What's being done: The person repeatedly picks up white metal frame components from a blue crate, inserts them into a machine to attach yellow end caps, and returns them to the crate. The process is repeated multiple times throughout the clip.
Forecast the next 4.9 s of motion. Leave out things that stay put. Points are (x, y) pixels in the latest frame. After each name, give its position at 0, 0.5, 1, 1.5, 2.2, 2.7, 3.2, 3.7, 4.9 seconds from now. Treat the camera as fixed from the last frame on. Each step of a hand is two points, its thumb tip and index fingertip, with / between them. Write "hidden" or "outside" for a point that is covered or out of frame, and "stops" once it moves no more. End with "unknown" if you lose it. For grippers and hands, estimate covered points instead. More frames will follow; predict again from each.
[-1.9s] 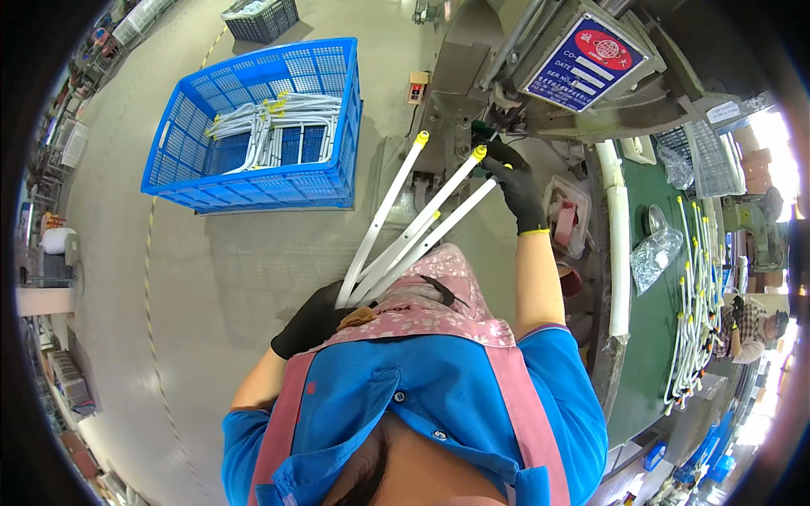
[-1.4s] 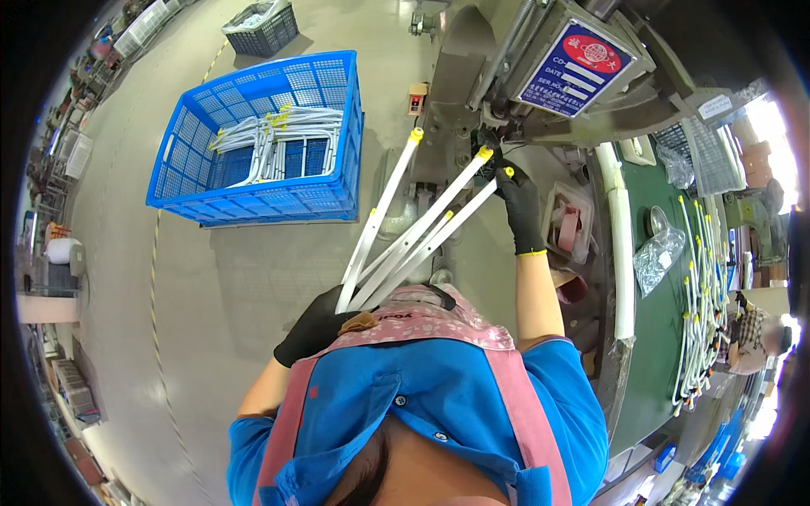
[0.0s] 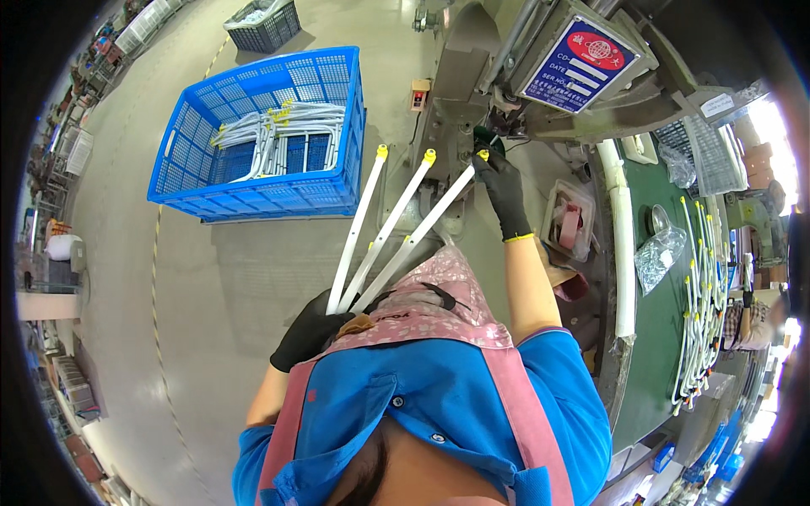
bunch of white U-shaped tubes with yellow caps: (383, 238) (390, 236) (381, 202) (470, 225) (442, 258) (495, 224) (441, 251) (431, 255) (409, 256)
left hand: (354, 317)/(355, 297) (359, 315)/(361, 293) (382, 238)/(376, 187) (432, 229)/(487, 188) (421, 341)/(425, 325) (462, 297)/(467, 280) (398, 321)/(401, 296) (358, 341)/(369, 320) (345, 323)/(354, 312)
right hand: (477, 160)/(480, 153) (478, 190)/(471, 185) (463, 282)/(444, 276) (536, 241)/(489, 229) (495, 204)/(469, 196) (424, 307)/(416, 298) (532, 195)/(524, 184) (495, 163)/(489, 147) (479, 150)/(473, 141)

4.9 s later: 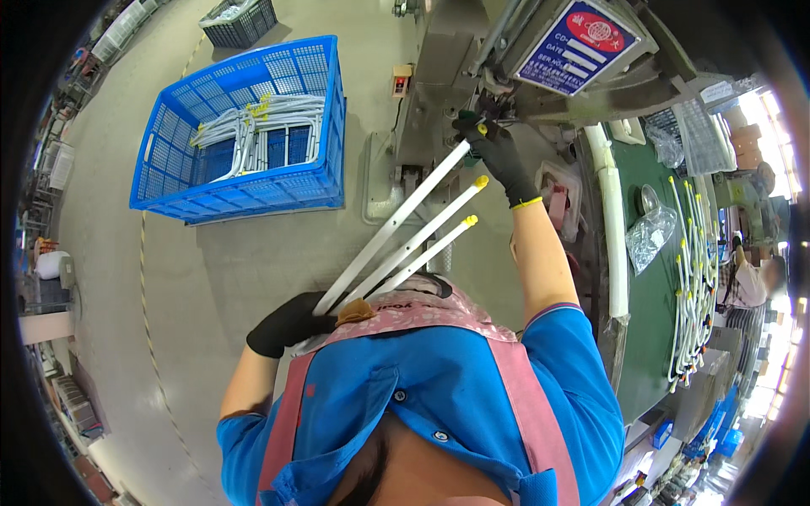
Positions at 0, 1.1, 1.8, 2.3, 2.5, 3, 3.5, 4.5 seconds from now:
left hand: (337, 320)/(345, 307) (344, 316)/(348, 301) (345, 324)/(354, 306) (343, 318)/(352, 311) (344, 314)/(351, 315) (347, 308)/(352, 305) (351, 320)/(353, 322) (347, 313)/(351, 301)
right hand: (465, 135)/(459, 126) (457, 127)/(453, 128) (460, 138)/(459, 140) (476, 164)/(472, 164) (475, 164)/(472, 167) (474, 135)/(474, 131) (465, 134)/(464, 128) (477, 153)/(473, 147)

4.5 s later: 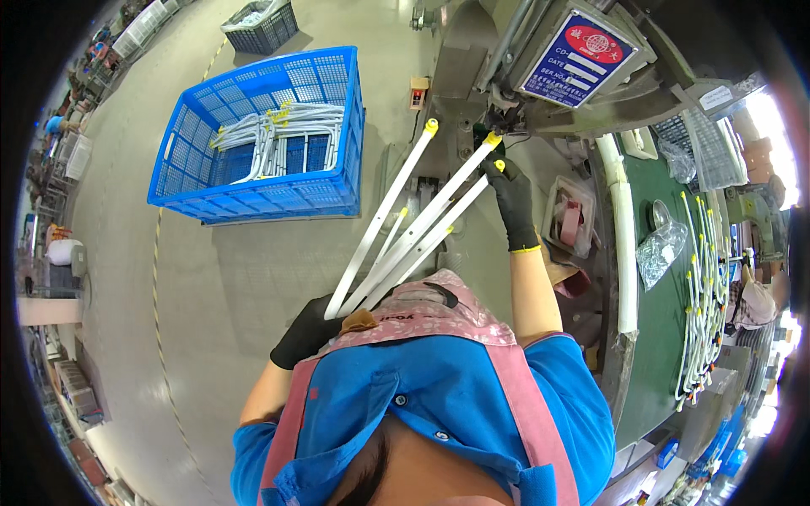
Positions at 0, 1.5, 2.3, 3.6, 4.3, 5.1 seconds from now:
bunch of white U-shaped tubes with yellow caps: (405, 240) (391, 245) (316, 226) outside (463, 471) hidden
left hand: (357, 316)/(361, 305) (363, 314)/(367, 308) (376, 317)/(351, 285) outside (481, 486)/(482, 486) (343, 413)/(344, 414)
right hand: (489, 165)/(486, 160) (480, 171)/(476, 167) (436, 240)/(428, 239) outside (430, 496)/(424, 493) (376, 322)/(376, 310)

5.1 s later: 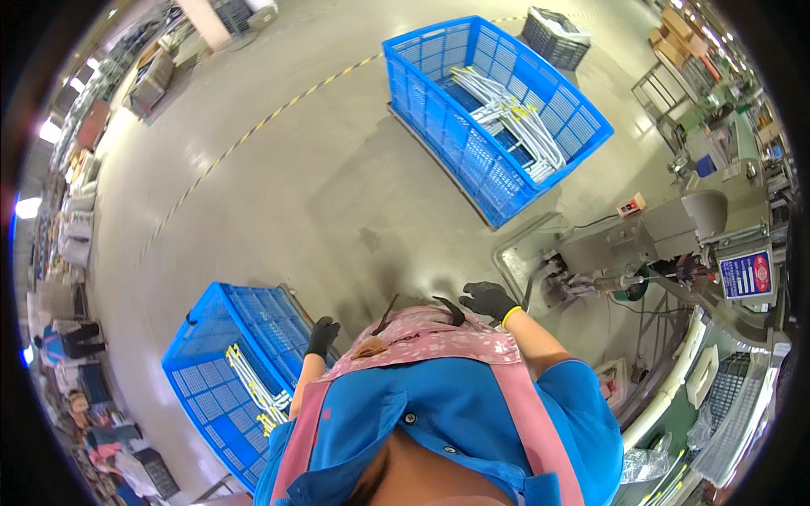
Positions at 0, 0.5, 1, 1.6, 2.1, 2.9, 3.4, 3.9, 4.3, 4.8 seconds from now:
bunch of white U-shaped tubes with yellow caps: hidden hidden (489, 100) (482, 119) (498, 79) (565, 58) (558, 110) (529, 175) (476, 226) (550, 313)
left hand: (339, 326)/(337, 327) (395, 222)/(392, 219) (478, 125)/(476, 125) (467, 145)/(463, 132) (483, 95)/(480, 97) (530, 74)/(528, 80) (469, 185)/(477, 181) (470, 194)/(492, 202) (408, 257)/(425, 257) (478, 328)/(491, 310)
right hand: (459, 301)/(466, 294) (507, 233)/(512, 233) (538, 219)/(545, 229) (540, 221)/(550, 234) (536, 226)/(549, 241) (591, 45)/(585, 46) (636, 68)/(607, 53) (431, 197)/(425, 187) (460, 259)/(452, 240) (629, 293)/(633, 286)

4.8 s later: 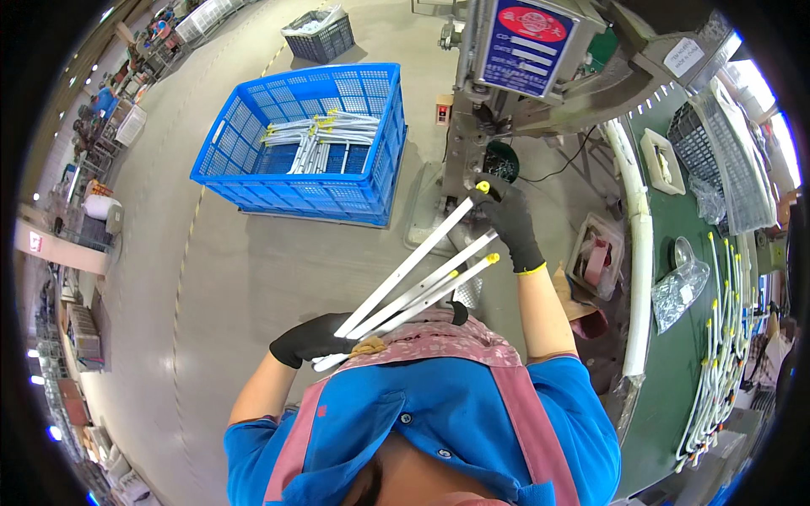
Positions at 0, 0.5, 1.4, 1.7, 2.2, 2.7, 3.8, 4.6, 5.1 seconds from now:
bunch of white U-shaped tubes with yellow caps: (408, 285) (427, 257) (418, 250) (418, 247) (422, 240) (408, 230) (404, 235) (403, 228) (387, 225)
left hand: (359, 350)/(370, 322) (385, 327)/(392, 306) (369, 301)/(377, 296) (367, 297)/(377, 294) (364, 296)/(376, 288) (347, 289)/(361, 281) (345, 303)/(359, 290) (339, 300)/(352, 287) (342, 295)/(354, 286)
right hand: (475, 192)/(477, 181) (485, 162)/(477, 151) (495, 181)/(507, 172) (506, 194)/(512, 189) (503, 194)/(505, 192) (498, 161)/(504, 152) (490, 192)/(491, 185) (500, 162)/(505, 153) (489, 155)/(498, 147)

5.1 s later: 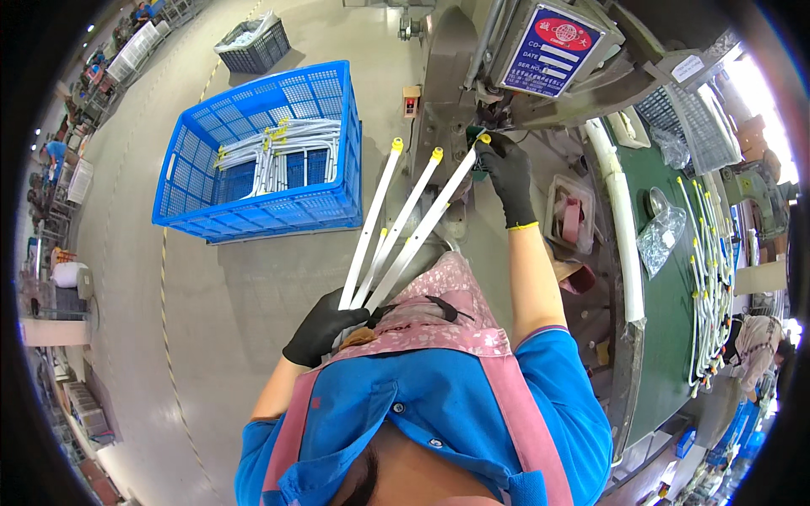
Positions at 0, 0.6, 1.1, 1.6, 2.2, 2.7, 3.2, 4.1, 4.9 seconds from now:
bunch of white U-shaped tubes with yellow caps: (395, 234) (395, 239) (397, 240) (398, 228) (395, 177) (446, 220) (445, 247) (429, 246) (418, 247)
left hand: (365, 315)/(372, 302) (358, 318)/(366, 300) (363, 317)/(370, 302) (373, 308)/(377, 295) (435, 217)/(429, 154) (355, 270)/(387, 208) (398, 291)/(395, 279) (391, 321)/(397, 293) (376, 309)/(383, 298)
right hand: (480, 145)/(485, 135) (477, 149)/(480, 139) (469, 161)/(472, 161) (474, 208)/(473, 214) (466, 300)/(433, 291) (574, 193)/(534, 179) (467, 213)/(443, 213) (511, 179)/(517, 162) (472, 148)/(475, 140)

